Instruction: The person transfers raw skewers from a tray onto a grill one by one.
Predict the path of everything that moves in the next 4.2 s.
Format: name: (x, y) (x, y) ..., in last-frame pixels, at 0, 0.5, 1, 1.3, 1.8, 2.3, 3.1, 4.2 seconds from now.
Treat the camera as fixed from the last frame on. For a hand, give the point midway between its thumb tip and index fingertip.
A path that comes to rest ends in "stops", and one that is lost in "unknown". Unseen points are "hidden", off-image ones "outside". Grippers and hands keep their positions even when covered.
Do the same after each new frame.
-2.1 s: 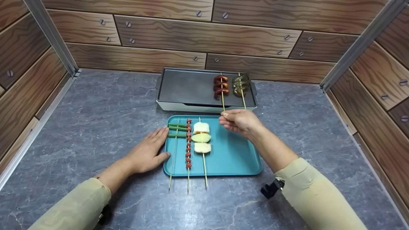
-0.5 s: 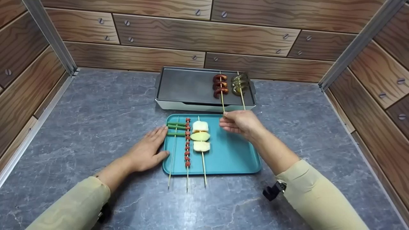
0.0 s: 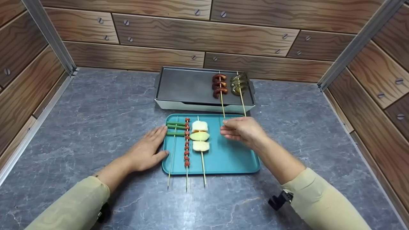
right hand: (229, 127) (228, 137) (226, 148) (223, 158) (218, 174) (216, 182) (209, 182) (206, 180)

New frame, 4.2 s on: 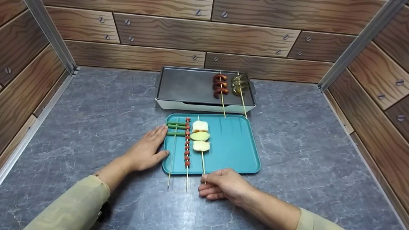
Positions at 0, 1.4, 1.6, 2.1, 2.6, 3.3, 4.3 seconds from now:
white and pale green vegetable skewer: (201, 137) (200, 135) (200, 135) (200, 135) (200, 133) (201, 128) (202, 106)
right hand: (206, 180) (208, 176) (209, 176) (209, 176) (209, 175) (211, 172) (210, 153)

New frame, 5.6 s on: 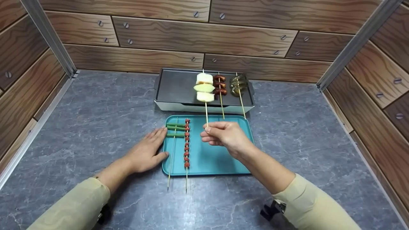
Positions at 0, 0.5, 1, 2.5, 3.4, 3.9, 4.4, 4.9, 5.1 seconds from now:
right hand: (210, 131) (208, 123) (208, 119) (206, 118) (207, 117) (208, 116) (210, 119) (213, 125) (214, 129)

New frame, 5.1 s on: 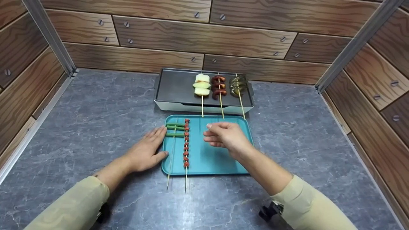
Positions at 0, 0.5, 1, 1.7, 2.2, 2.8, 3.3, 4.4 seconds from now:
right hand: (213, 129) (212, 146) (207, 165) (201, 181) (196, 183) (191, 185) stops

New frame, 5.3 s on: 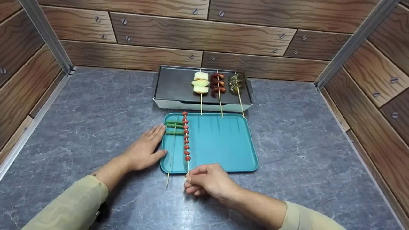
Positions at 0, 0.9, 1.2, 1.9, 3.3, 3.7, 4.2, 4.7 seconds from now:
skewer of small red pieces: (186, 137) (187, 117) (188, 111) (188, 96) (186, 87) stops
right hand: (192, 180) (192, 163) (192, 156) (190, 138) (189, 120) (187, 115) (187, 114) (188, 112)

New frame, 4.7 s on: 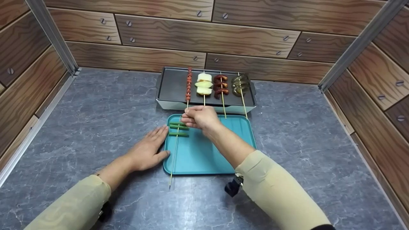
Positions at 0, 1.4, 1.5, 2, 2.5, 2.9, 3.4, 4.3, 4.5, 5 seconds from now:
right hand: (192, 114) (202, 114) (207, 115) (235, 124) (248, 134) (248, 144) unknown

